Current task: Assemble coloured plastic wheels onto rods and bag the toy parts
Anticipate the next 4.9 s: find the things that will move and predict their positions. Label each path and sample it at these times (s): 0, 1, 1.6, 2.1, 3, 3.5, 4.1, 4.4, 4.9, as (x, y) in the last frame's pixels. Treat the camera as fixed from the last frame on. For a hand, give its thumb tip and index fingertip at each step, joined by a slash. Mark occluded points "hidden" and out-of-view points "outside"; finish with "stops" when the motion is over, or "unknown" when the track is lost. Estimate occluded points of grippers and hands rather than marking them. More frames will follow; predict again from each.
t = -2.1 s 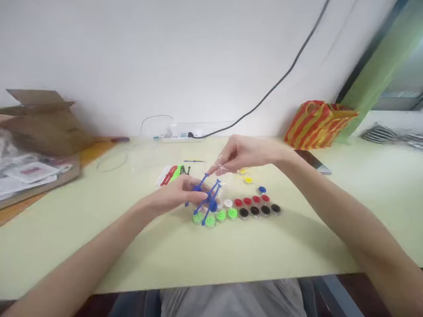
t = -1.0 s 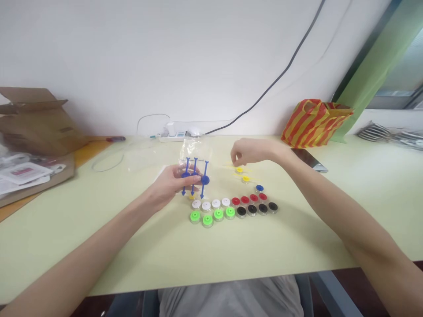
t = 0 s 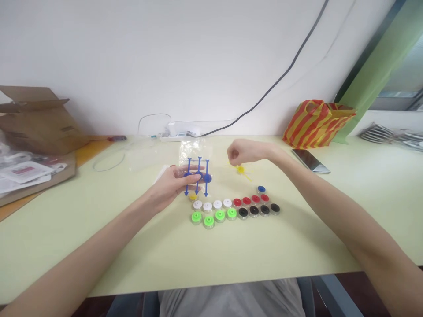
clear plastic bag with blue toy parts: (197, 168) (207, 187) (206, 187) (207, 186) (202, 175) (202, 175) (206, 181) stops
yellow wheel on rod: (241, 169) (219, 145) (226, 134) (204, 164) (196, 162) (193, 161) (200, 167) stops
yellow wheel on rod: (241, 170) (241, 170) (241, 170) (241, 170) (241, 170) (239, 165) (225, 136) (216, 160) (212, 170)
left hand: (204, 175)/(206, 169) (208, 194)/(213, 182) (207, 196)/(213, 184) (208, 193)/(214, 173) (203, 171)/(208, 168) (204, 177)/(208, 167) (205, 185)/(209, 172) (206, 186)/(213, 172) (207, 186)/(214, 172)
right hand: (237, 165)/(237, 165) (215, 130)/(225, 127) (224, 121)/(232, 118) (208, 151)/(210, 156) (246, 160)/(245, 161) (246, 165)/(248, 164) (227, 130)/(234, 133) (217, 154)/(224, 158) (211, 152)/(221, 161)

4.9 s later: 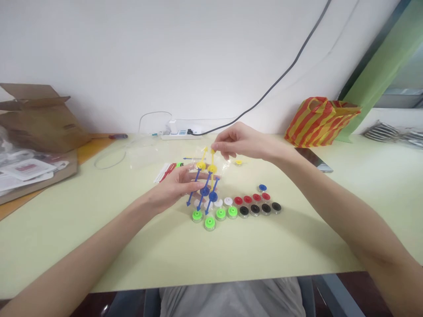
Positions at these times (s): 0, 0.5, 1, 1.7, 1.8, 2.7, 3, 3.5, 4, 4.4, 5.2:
clear plastic bag with blue toy parts: (206, 180) (206, 180) (206, 180) (202, 173) (202, 173) (203, 172) (202, 169) (202, 172) (203, 177) stops
yellow wheel on rod: (201, 166) (202, 166) (202, 165) (197, 160) (197, 160) (198, 160) (197, 158) (197, 160) stops
yellow wheel on rod: (212, 168) (212, 168) (215, 161) (212, 157) (209, 160) (209, 160) (208, 158) (204, 162) (206, 167) stops
yellow wheel on rod: (239, 162) (239, 162) (239, 162) (239, 162) (239, 162) (239, 162) (237, 153) (235, 138) (223, 131) (217, 153) (214, 165)
left hand: (208, 184)/(215, 171) (207, 185)/(213, 175) (207, 184)/(213, 172) (206, 177)/(210, 166) (206, 177)/(210, 166) (206, 177)/(210, 168) (206, 177)/(209, 164) (205, 177)/(209, 165) stops
right hand: (211, 150)/(222, 159) (213, 155)/(217, 161) (214, 149)/(219, 151) (212, 144)/(221, 148) (210, 147)/(218, 151) (238, 147)/(237, 146) (237, 164)/(235, 161) (229, 136)/(235, 138) (210, 122)/(225, 130) (206, 144)/(223, 151) (210, 152)/(215, 157)

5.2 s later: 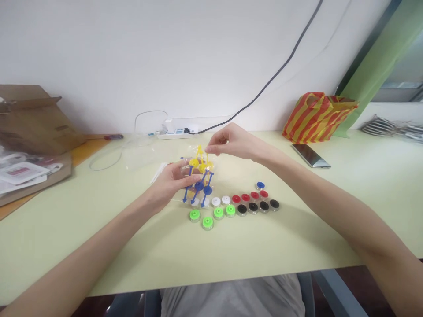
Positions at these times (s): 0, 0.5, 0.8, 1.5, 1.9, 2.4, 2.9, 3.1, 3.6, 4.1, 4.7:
clear plastic bag with blue toy parts: (200, 175) (200, 174) (199, 171) (199, 164) (198, 163) (201, 162) (196, 155) (206, 143) (224, 131) (221, 150) (223, 159)
yellow wheel on rod: (194, 162) (193, 160) (190, 160) (189, 158) (187, 154) (189, 157) (191, 155) (197, 142) (215, 129) hidden hidden
yellow wheel on rod: (202, 166) (200, 164) (197, 164) (196, 161) (194, 159) (194, 160) hidden hidden hidden hidden hidden
yellow wheel on rod: (209, 165) (211, 164) (210, 162) (200, 162) (200, 162) (201, 166) (196, 161) (204, 147) (227, 139) hidden hidden
left hand: (205, 177)/(206, 167) (198, 170)/(201, 166) (198, 168)/(202, 162) (203, 174)/(204, 157) (205, 177)/(205, 164) (200, 168)/(201, 155) (189, 155)/(195, 146) (195, 132)/(205, 132) (217, 107)/(218, 117) (216, 127)/(218, 132) (220, 139)/(221, 141)
right hand: (206, 151)/(212, 156) (204, 143)/(210, 146) (206, 146)/(212, 149) (206, 137)/(209, 140) (204, 127)/(206, 128) (201, 141)/(205, 144) (202, 128)/(200, 134) (212, 122)/(209, 129) (232, 108)/(228, 110) (234, 132)/(225, 136) (234, 141)/(226, 143)

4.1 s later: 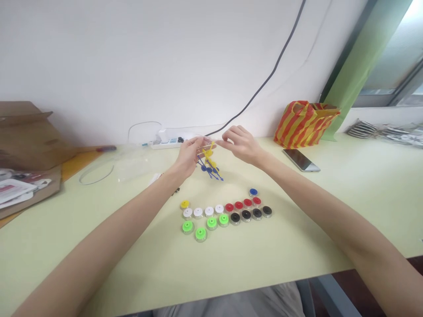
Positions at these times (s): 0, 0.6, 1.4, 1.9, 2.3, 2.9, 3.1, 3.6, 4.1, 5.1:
clear plastic bag with blue toy parts: (211, 161) (213, 169) (212, 165) (213, 167) (220, 166) (259, 159) (262, 161) stops
left hand: (207, 137)/(210, 142) (212, 148)/(214, 150) (210, 139)/(212, 146) (214, 144)/(214, 150) (216, 145)/(218, 150) (212, 158)/(214, 154) (211, 159)/(213, 155) (206, 154)/(209, 151) (204, 163)/(210, 167) (178, 188)/(184, 191)
right hand: (225, 141)/(217, 145) (226, 149)/(219, 152) (223, 148)/(225, 152) (222, 149)/(223, 153) (225, 147)/(228, 149) (247, 148)/(250, 146) (254, 154)/(253, 149) (268, 138)/(264, 135) (251, 151)/(245, 148) (250, 185)/(252, 188)

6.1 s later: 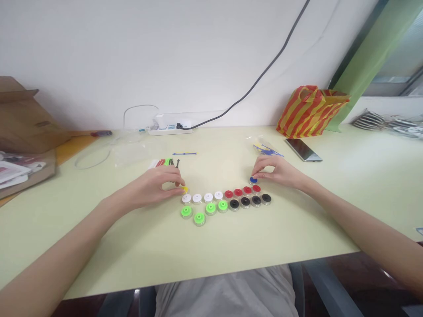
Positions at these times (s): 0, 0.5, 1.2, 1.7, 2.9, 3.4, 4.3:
yellow wheel with clear base: (185, 189) (185, 190) (185, 188) (185, 188) (209, 170) stops
left hand: (183, 189)/(184, 192) (184, 185)/(187, 191) (184, 189)/(185, 193) (186, 189)/(184, 192) (212, 169)/(208, 172) (206, 159)/(207, 159) (171, 170)/(172, 172)
right hand: (254, 179)/(255, 181) (252, 179)/(253, 182) (253, 180)/(254, 183) (252, 180)/(254, 183) (254, 172)/(255, 176) (253, 172)/(254, 177) (194, 151)/(193, 151)

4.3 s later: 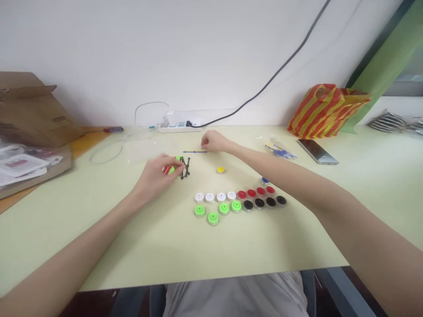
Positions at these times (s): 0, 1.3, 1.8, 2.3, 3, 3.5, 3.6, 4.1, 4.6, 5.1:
yellow plastic rod: (196, 150) (226, 147) (219, 147) (219, 152) (221, 166) stops
left hand: (183, 167)/(183, 169) (210, 154)/(210, 145) (220, 149)/(215, 157) (218, 155)/(214, 161) (221, 168)/(212, 172) (221, 171)/(214, 176) (221, 171)/(213, 176) (221, 172)/(214, 176) (221, 174)/(214, 175) (222, 170)/(215, 172)
right hand: (203, 148)/(202, 149) (234, 145)/(231, 148) (217, 150)/(224, 145) (219, 154)/(222, 158) (224, 167)/(229, 168) (224, 169)/(231, 169) (224, 169)/(232, 169) (223, 169)/(231, 169) (223, 170)/(228, 170) (223, 170)/(227, 170)

